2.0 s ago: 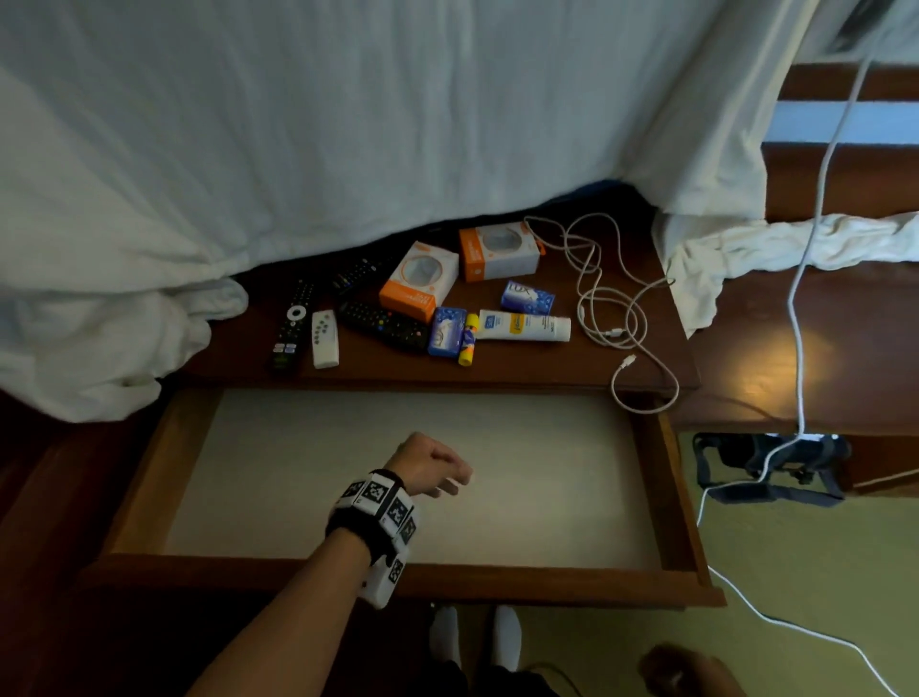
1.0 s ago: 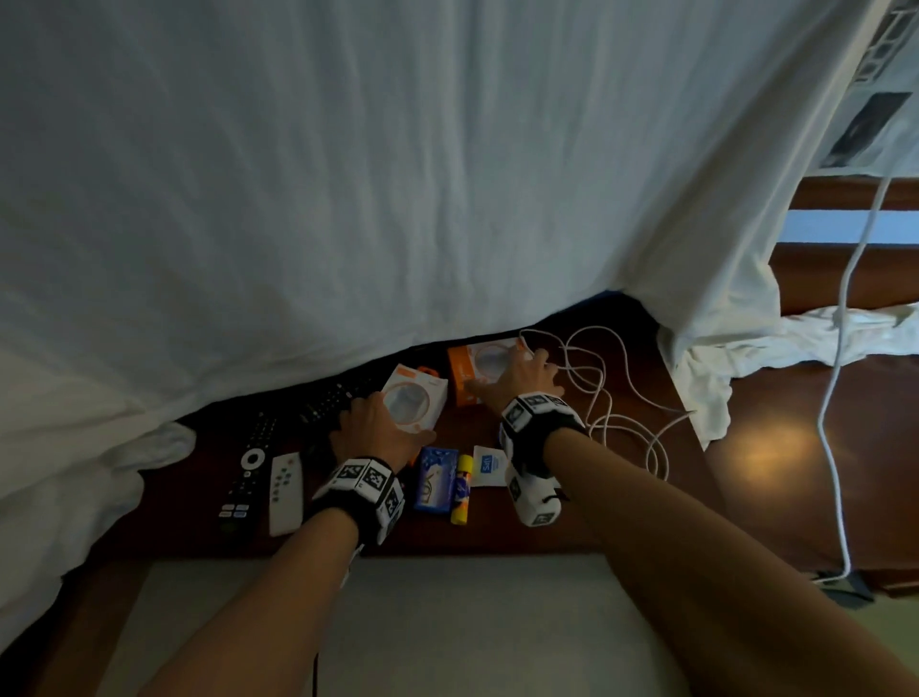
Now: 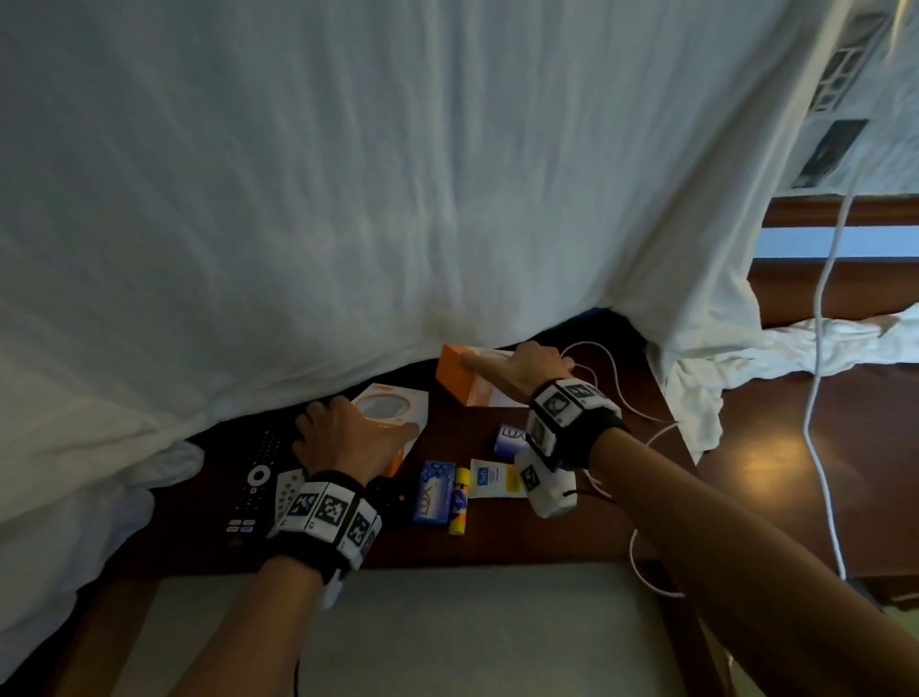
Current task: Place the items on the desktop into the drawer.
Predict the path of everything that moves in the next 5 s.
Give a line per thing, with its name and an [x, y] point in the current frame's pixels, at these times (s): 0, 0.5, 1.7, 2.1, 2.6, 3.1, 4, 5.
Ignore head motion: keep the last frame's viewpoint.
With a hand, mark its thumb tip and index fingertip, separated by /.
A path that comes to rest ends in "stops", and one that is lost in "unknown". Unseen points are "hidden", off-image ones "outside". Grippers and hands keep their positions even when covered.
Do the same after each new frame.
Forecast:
orange and white box: [392, 414] [515, 610] outside outside outside outside outside outside
orange and white box: [477, 375] [644, 621] outside outside outside outside outside outside
blue Lux soap box: [434, 492] [434, 492] [434, 492] [434, 492] [434, 492] [434, 492] [440, 482] [499, 610]
blue Lux soap box: [511, 441] [511, 441] [511, 441] [511, 441] [511, 441] [511, 441] [511, 443] [573, 540]
left hand: [418, 427]/[346, 412] [518, 604]/[483, 630] outside outside outside outside [447, 481]/[412, 479] [502, 599]/[486, 574]
right hand: [458, 351]/[510, 382] [667, 656]/[644, 549] outside/[628, 664] outside/[625, 678] outside/[656, 693] outside/[653, 684] [529, 445]/[527, 433] [581, 539]/[576, 528]

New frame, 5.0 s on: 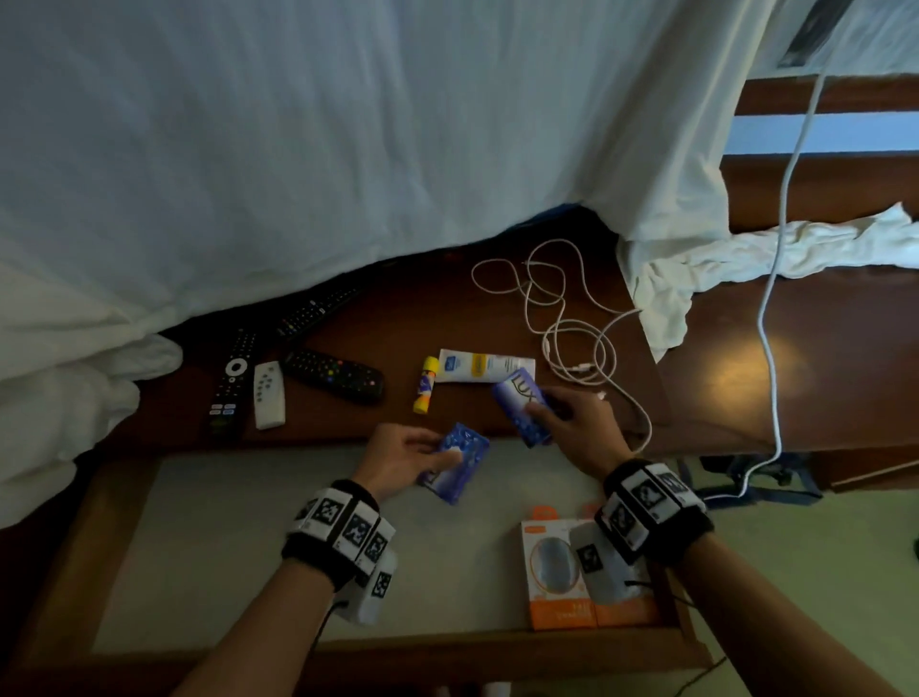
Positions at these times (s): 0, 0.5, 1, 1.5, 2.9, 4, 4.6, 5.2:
blue Lux soap box: [455, 463] [501, 608] stops
blue Lux soap box: [524, 405] [531, 513] [509, 522] [484, 549] [492, 566] stops
yellow glue stick: [425, 385] [425, 385] [425, 385] [425, 385] [427, 378] [440, 421] [455, 498] [468, 502]
white cream tube: [487, 368] [487, 368] [487, 368] [487, 368] [486, 366] [500, 435] [485, 478] [486, 476]
left hand: [459, 456]/[447, 440] [492, 612]/[496, 586] [490, 602]/[495, 586] [470, 610]/[457, 605] [426, 399]/[426, 408] [438, 427]/[441, 435] [463, 505]/[457, 520] [479, 507]/[469, 524]
right hand: [530, 404]/[528, 397] [535, 515]/[537, 496] [514, 523]/[515, 504] [492, 542]/[481, 527] [491, 396]/[489, 400] [513, 437]/[511, 445] [482, 499]/[483, 476] [489, 504]/[501, 480]

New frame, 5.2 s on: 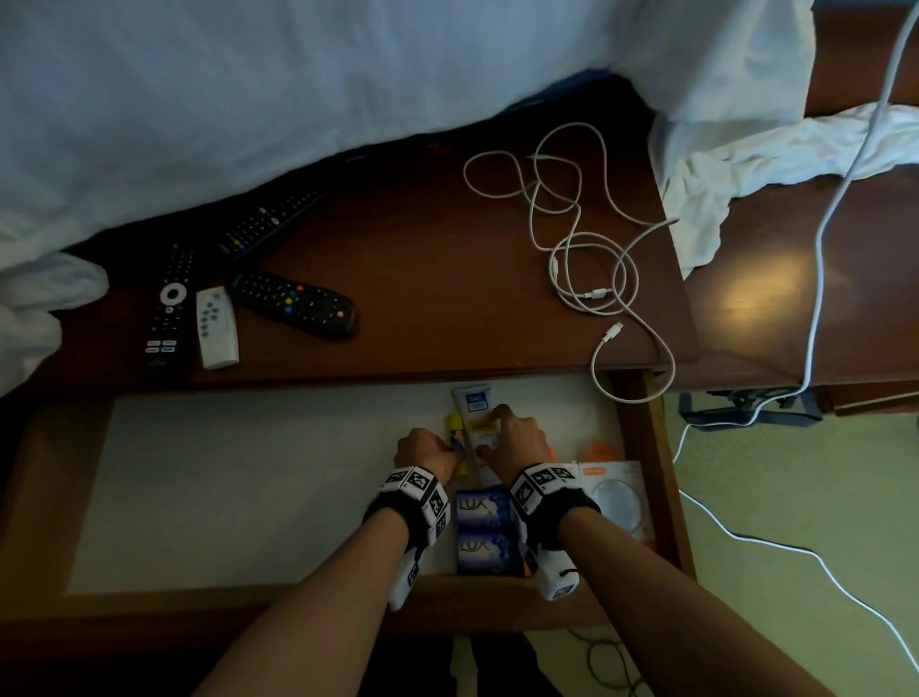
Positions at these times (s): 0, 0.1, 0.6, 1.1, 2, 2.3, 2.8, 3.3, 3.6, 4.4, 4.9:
yellow glue stick: [458, 443] [462, 443] [471, 455] [458, 463] stops
white cream tube: [478, 415] [483, 417] [493, 426] [466, 449] stops
black remote with white ring: [169, 306] [169, 306] [169, 306] [169, 306] [165, 293] [170, 293] [138, 309] [290, 447] [359, 521] [407, 563] [392, 557]
slim black remote: [269, 221] [269, 221] [269, 221] [269, 221] [269, 221] [262, 229] [304, 233] [379, 269] [426, 369] [405, 487] [376, 517]
left hand: [470, 450]/[458, 467] [471, 452]/[460, 468] [476, 466]/[466, 476] [438, 422]/[434, 437] [164, 328]/[146, 319] [170, 328]/[155, 316] [149, 340]/[129, 337] [256, 487]/[272, 444] [326, 549]/[342, 514] [367, 559]/[375, 544] [326, 550]/[327, 549]
right hand: [481, 448]/[495, 421] [484, 448]/[493, 416] [490, 450]/[508, 428] [464, 420]/[466, 419] [287, 306]/[309, 281] [252, 256]/[246, 222] [316, 239]/[303, 214] [371, 262]/[379, 252] [433, 368]/[429, 361] [426, 489]/[419, 471] [400, 511]/[386, 497]

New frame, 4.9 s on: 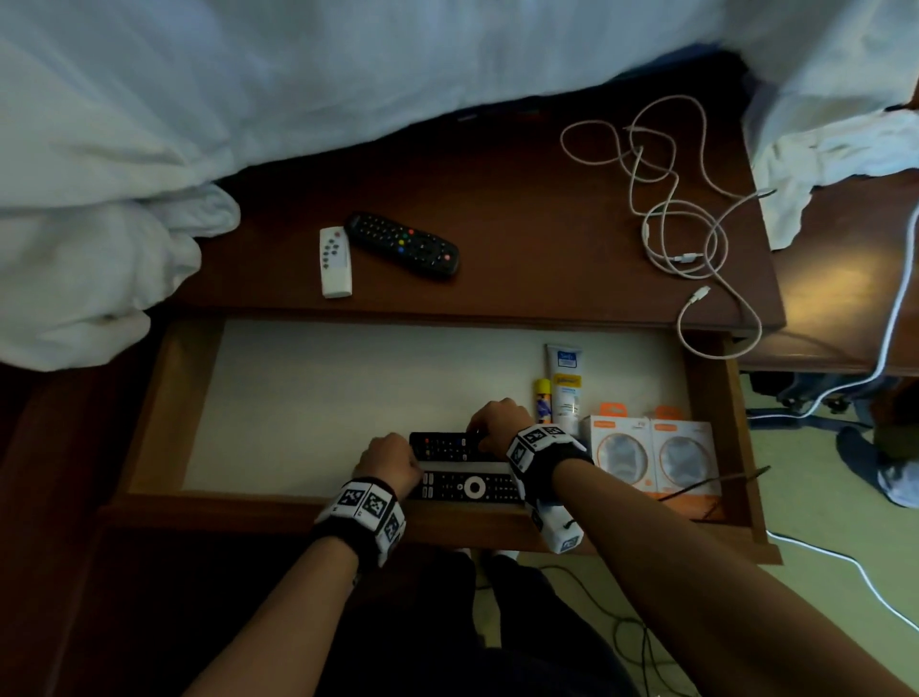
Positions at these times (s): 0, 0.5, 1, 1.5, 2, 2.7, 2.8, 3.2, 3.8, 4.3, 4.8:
rounded black remote with colored buttons: [402, 243] [402, 243] [402, 243] [401, 246] [415, 261] [478, 392] [473, 406] [467, 428] [467, 429] [471, 428] [489, 439]
small white remote: [335, 262] [335, 262] [335, 262] [333, 253] [338, 261] [432, 360] [438, 377] [451, 389] [460, 396] [467, 397] [479, 392]
left hand: [413, 471]/[412, 472] [402, 474]/[397, 476] [412, 472]/[397, 475] [344, 259]/[325, 265] [350, 278]/[330, 276] [410, 372]/[416, 354] [416, 383]/[422, 367] [429, 386]/[437, 376] [438, 389]/[449, 383] [444, 382]/[451, 377] [481, 364]/[478, 367]
right hand: [481, 445]/[467, 433] [493, 436]/[478, 435] [493, 449]/[477, 433] [422, 251]/[435, 241] [439, 280]/[461, 246] [516, 382]/[507, 371] [503, 397]/[497, 384] [510, 419]/[501, 409] [501, 421]/[504, 403] [511, 422]/[511, 408] [522, 396]/[520, 378]

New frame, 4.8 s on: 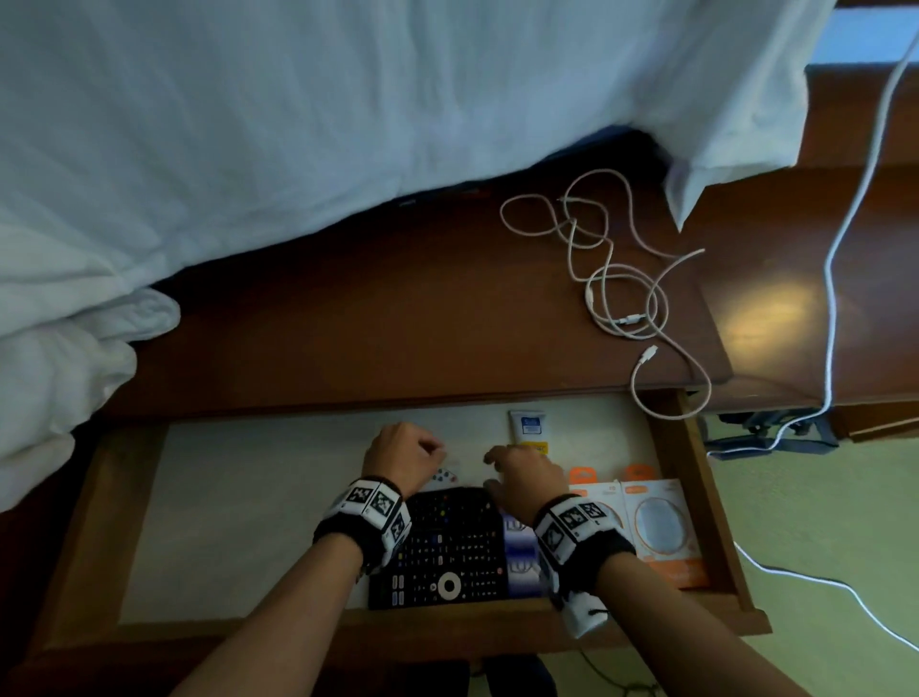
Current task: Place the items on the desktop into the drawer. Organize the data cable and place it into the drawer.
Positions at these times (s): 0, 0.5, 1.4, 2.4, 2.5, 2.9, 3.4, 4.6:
long white data cable: [627, 302] [627, 302] [664, 268] hidden hidden hidden outside hidden
left hand: [442, 446]/[440, 448] [605, 320]/[614, 314] [633, 227]/[643, 223] unknown
right hand: [487, 477]/[484, 456] [674, 366]/[693, 356] [889, 112]/[836, 147] unknown

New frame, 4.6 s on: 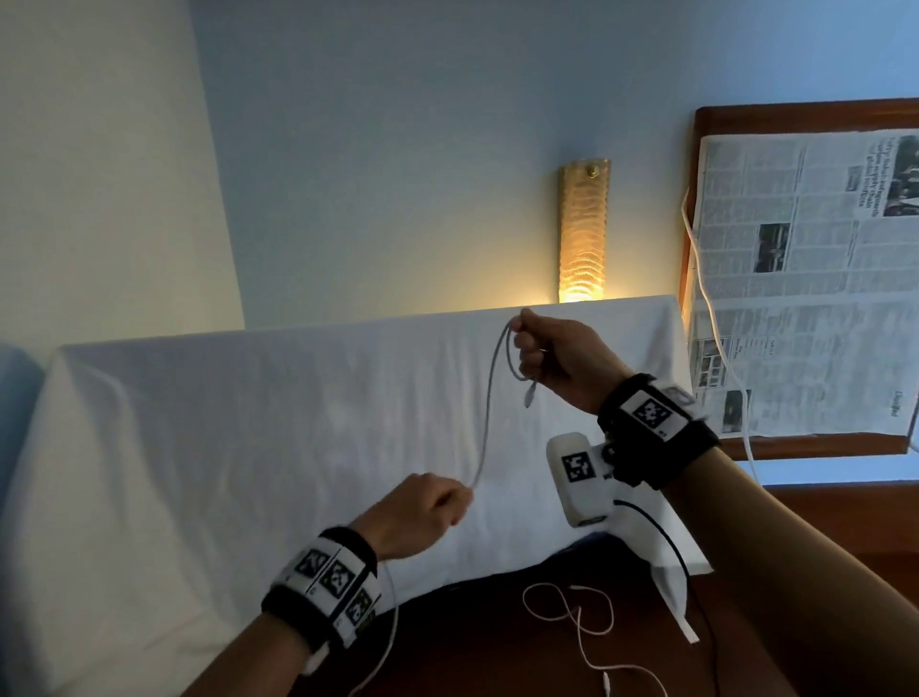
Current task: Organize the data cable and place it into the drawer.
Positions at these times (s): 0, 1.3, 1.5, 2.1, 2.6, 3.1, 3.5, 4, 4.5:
long white data cable: [495, 374] [522, 369] [532, 397] [498, 396] [528, 365] [510, 410] [481, 424] [509, 387] [502, 411]
left hand: [474, 492]/[448, 521] [475, 488]/[460, 516] [512, 426]/[491, 454] [481, 345]/[465, 376] [474, 488]/[456, 516] [495, 376]/[479, 407] [467, 381]/[447, 409] [460, 494]/[460, 520] [484, 380]/[472, 401]
right hand: [526, 310]/[515, 327] [550, 309]/[545, 323] [521, 340]/[510, 366] [506, 351]/[496, 382] [553, 319]/[543, 341] [498, 374]/[495, 412] [492, 376]/[485, 405] [519, 347]/[511, 370] [486, 370]/[481, 411]

